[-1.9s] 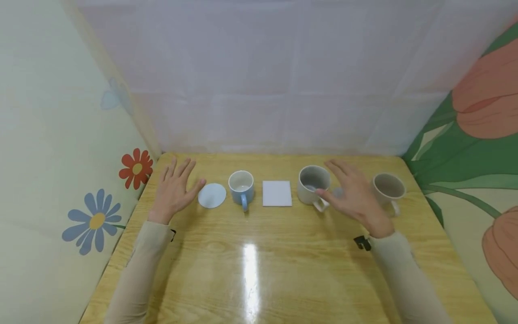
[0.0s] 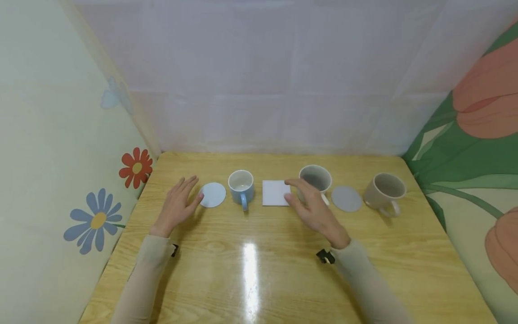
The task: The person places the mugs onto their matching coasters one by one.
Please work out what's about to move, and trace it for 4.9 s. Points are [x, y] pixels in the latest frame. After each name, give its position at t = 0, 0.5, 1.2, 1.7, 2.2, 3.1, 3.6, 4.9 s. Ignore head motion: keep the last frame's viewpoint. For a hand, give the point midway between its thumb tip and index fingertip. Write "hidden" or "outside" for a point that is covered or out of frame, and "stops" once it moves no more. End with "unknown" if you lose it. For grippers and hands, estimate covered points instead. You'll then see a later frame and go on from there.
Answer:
left hand: [202, 188] [205, 191] [207, 195] stops
right hand: [289, 190] [279, 196] [270, 197] [264, 199] [260, 201] [249, 207] [245, 207] [244, 207]

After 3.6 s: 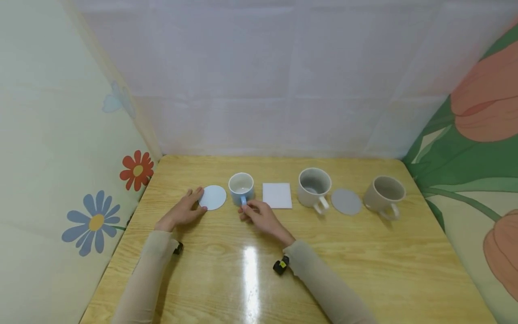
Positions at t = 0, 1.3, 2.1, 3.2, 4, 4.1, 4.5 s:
small blue mug: [242, 189] [242, 188] [241, 184] [230, 181] [223, 180] stops
right hand: [245, 209] [244, 209] [246, 205] [236, 202] [231, 200] stops

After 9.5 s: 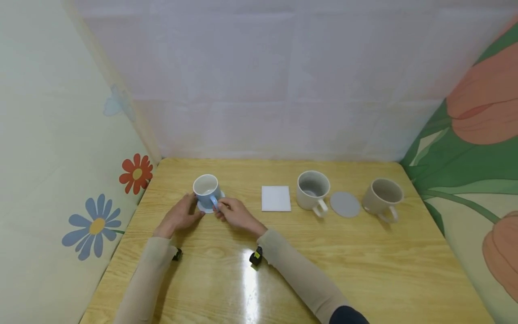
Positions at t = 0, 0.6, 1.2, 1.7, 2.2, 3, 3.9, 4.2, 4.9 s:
left hand: [204, 202] [202, 206] [198, 205] [195, 201] [193, 197] [202, 192] [218, 190] [222, 190] [232, 189]
right hand: [218, 209] [222, 206] [228, 201] [232, 198] [234, 196] [248, 192] [265, 193] [273, 192] [295, 188]

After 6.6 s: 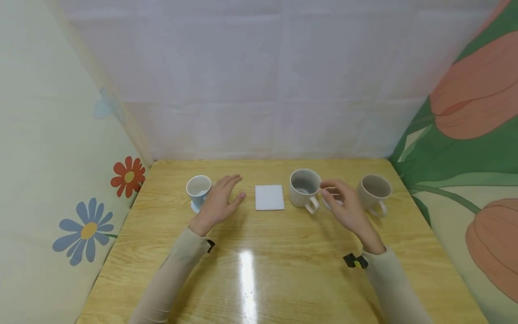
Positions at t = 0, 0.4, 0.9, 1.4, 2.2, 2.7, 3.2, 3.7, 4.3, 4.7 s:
left hand: [247, 186] [250, 188] [254, 192] [259, 196] [263, 197] stops
right hand: [327, 189] [330, 193] [329, 199] [327, 203] [323, 205] [321, 207] [319, 208] [317, 207] [319, 206] [322, 203]

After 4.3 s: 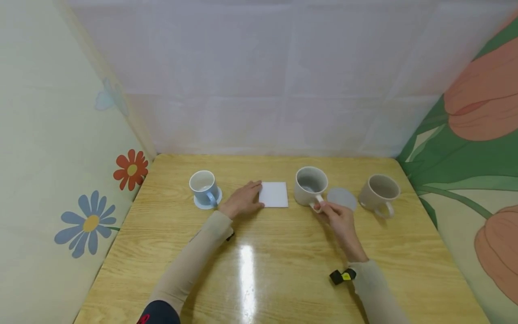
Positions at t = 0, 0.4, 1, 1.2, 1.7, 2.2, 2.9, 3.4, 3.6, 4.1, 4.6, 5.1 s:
large white mug: [310, 186] [313, 184] [313, 181] [314, 180] [313, 177] [311, 175] [308, 174] [305, 173] [304, 173] [301, 173] [298, 173] [295, 173]
right hand: [324, 205] [327, 203] [327, 200] [327, 200] [327, 197] [324, 196] [322, 194] [321, 192] [320, 192] [316, 192] [314, 192] [311, 191]

